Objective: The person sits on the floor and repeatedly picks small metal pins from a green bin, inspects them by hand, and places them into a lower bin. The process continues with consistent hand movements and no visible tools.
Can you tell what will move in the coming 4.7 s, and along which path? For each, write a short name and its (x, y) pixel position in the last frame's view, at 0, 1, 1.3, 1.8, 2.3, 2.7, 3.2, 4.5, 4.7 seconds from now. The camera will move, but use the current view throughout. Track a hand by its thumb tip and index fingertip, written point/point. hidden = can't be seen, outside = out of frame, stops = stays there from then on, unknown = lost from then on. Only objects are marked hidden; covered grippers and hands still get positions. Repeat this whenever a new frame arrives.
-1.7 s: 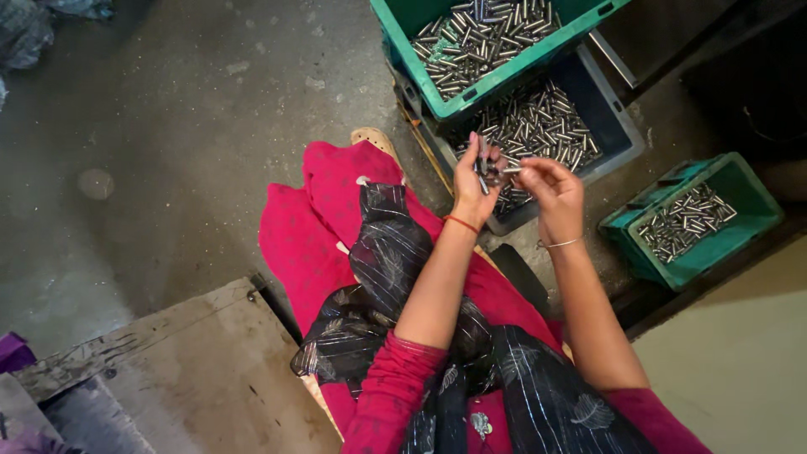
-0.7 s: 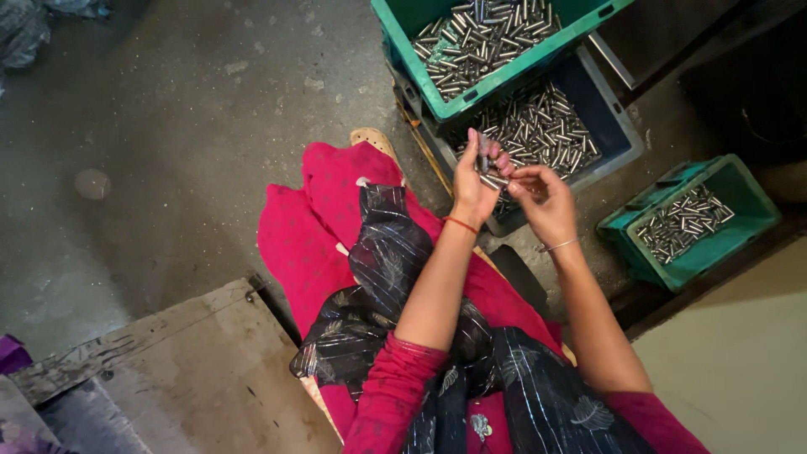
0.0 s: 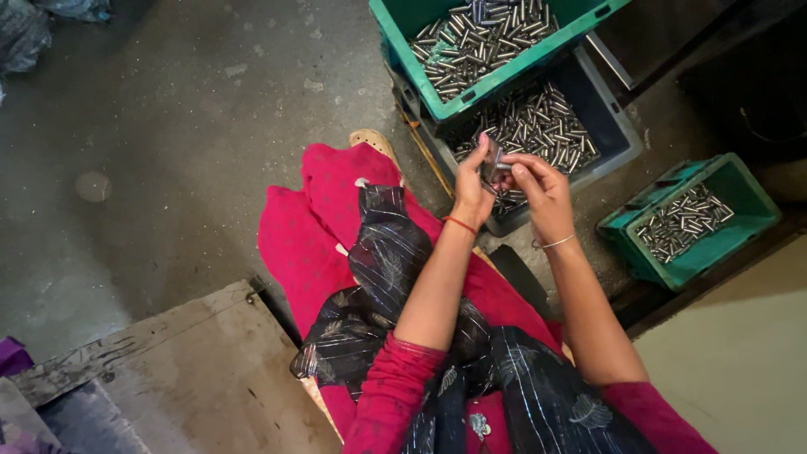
flat metal gauge plate: (489, 160) (485, 155) (483, 156) (484, 156) (497, 154) (495, 154) (507, 165) stops
small steel pin: (503, 166) (556, 192) (569, 218) (570, 217) (537, 184) (518, 164) (519, 162) (518, 167) (516, 171)
left hand: (480, 136)/(493, 153) (470, 135)/(480, 153) (470, 135)/(480, 155) (468, 133)/(481, 151) (481, 135)/(501, 150) (483, 131)/(496, 143) (501, 142)/(510, 153) (491, 137)/(511, 142) (494, 141)/(514, 145)
right hand: (517, 167)/(506, 161) (569, 188)/(547, 191) (586, 211)/(559, 223) (580, 209)/(555, 214) (495, 183)/(508, 168) (531, 160)/(526, 150) (519, 171)/(518, 162) stops

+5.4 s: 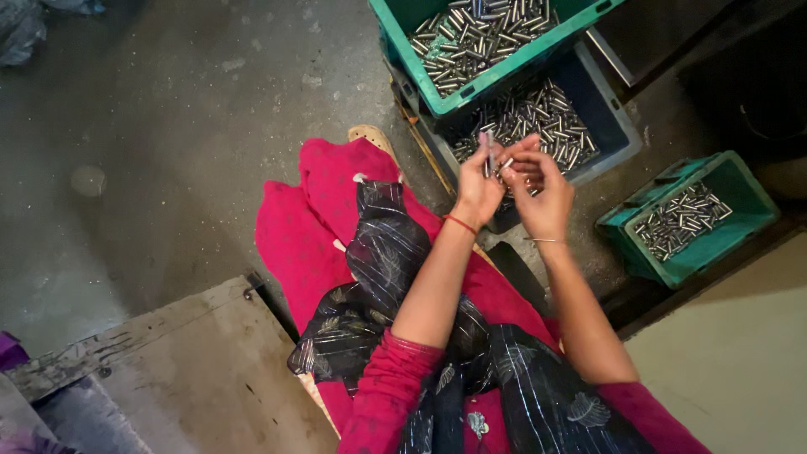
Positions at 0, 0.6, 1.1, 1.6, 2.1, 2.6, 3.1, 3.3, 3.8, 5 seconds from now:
flat metal gauge plate: (489, 154) (498, 165) (505, 167) (493, 157) (503, 164) (510, 160) (516, 157) (499, 156) (517, 167) (520, 170)
small steel pin: hidden hidden hidden (503, 174) (523, 166) (523, 168) hidden hidden hidden hidden
small steel pin: hidden hidden hidden hidden hidden hidden (502, 174) (507, 178) (526, 171) (527, 178)
left hand: (481, 138)/(508, 143) (489, 138)/(520, 149) (496, 143)/(511, 153) (481, 132)/(511, 145) (495, 141)/(522, 149) (493, 141)/(516, 147) (493, 138)/(521, 148) (486, 132)/(512, 143) (513, 143)/(528, 155) (516, 149)/(523, 161)
right hand: (508, 170)/(517, 156) (524, 170)/(517, 164) (515, 171)/(511, 162) (508, 187)/(518, 172) (524, 172)/(524, 160) (528, 175)/(524, 165) (500, 186)/(514, 165) (523, 182)/(514, 172) (533, 174)/(530, 165) (536, 182)/(534, 169)

